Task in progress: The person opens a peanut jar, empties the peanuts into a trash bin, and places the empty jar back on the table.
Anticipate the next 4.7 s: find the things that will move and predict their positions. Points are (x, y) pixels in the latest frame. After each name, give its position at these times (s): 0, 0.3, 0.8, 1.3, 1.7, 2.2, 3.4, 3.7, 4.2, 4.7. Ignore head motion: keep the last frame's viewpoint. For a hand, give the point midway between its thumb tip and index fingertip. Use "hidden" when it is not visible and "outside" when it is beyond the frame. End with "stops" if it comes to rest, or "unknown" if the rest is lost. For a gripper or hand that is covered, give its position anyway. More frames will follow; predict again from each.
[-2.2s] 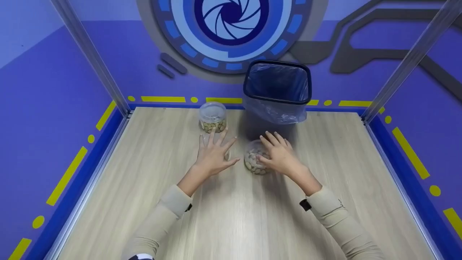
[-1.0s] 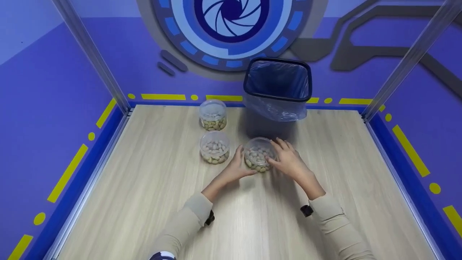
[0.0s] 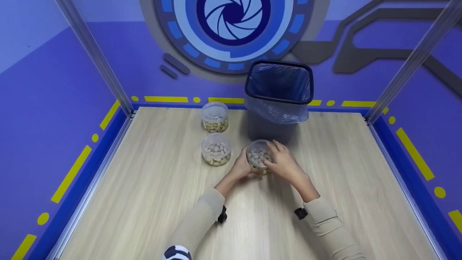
clear plastic peanut jar: (258, 159) (259, 158) (258, 157) (256, 157) (255, 154) (253, 150) stops
left hand: (259, 160) (259, 160) (259, 158) (257, 158) (257, 157) (255, 154) (252, 154) (252, 153) (251, 151) (255, 152)
right hand: (268, 154) (267, 152) (268, 152) (267, 150) (265, 148) (261, 144) (258, 146) stops

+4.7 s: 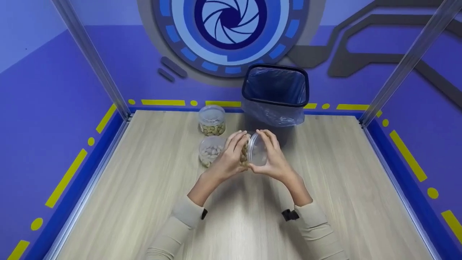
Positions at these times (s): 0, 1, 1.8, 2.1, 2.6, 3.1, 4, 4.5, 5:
clear plastic peanut jar: (248, 149) (245, 150) (248, 147) (248, 144) (245, 145) (245, 140) (246, 144) stops
clear round jar lid: (257, 149) (253, 149) (258, 145) (256, 143) (253, 142) (250, 135) (254, 139) stops
left hand: (252, 154) (251, 154) (251, 151) (251, 148) (251, 148) (249, 145) (251, 149) stops
right hand: (255, 150) (249, 152) (256, 146) (252, 147) (251, 144) (250, 137) (252, 138) (251, 147) (252, 140)

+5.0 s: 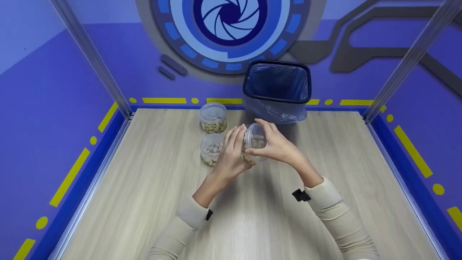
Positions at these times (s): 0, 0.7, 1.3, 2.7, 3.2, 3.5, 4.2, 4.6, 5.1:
clear plastic peanut jar: (248, 143) (248, 145) (244, 145) (229, 152) (231, 153) (231, 153) (238, 151) (241, 149) (242, 146)
clear round jar lid: (256, 139) (259, 140) (263, 142) (268, 155) (271, 157) (269, 160) (265, 164) stops
left hand: (254, 149) (254, 149) (252, 149) (230, 156) (231, 158) (231, 158) (237, 155) (240, 153) (241, 151)
right hand: (253, 138) (254, 139) (259, 146) (271, 156) (273, 156) (274, 159) (272, 168) (275, 164) (306, 129)

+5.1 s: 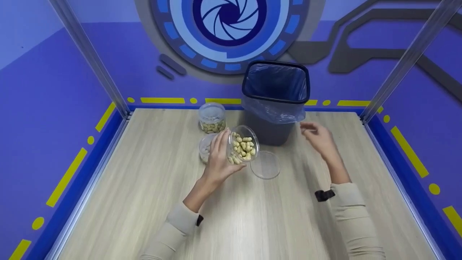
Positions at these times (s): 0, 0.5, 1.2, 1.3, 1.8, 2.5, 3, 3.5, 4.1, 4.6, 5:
clear plastic peanut jar: (241, 146) (241, 144) (239, 142) (239, 142) (240, 141) (241, 140) (241, 138) (239, 131) (243, 87) (247, 71) (252, 67)
left hand: (240, 150) (239, 149) (238, 147) (238, 147) (238, 146) (240, 146) (239, 144) (237, 136) (241, 93) (252, 74) (255, 70)
right hand: (305, 129) (312, 99) (309, 96) (308, 97) (304, 96) stops

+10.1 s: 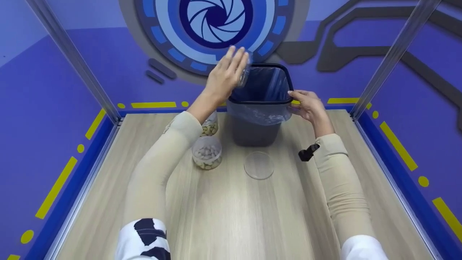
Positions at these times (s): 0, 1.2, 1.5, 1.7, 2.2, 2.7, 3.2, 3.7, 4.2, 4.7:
left hand: (242, 64) (246, 68) (243, 66) (244, 66) (245, 70) stops

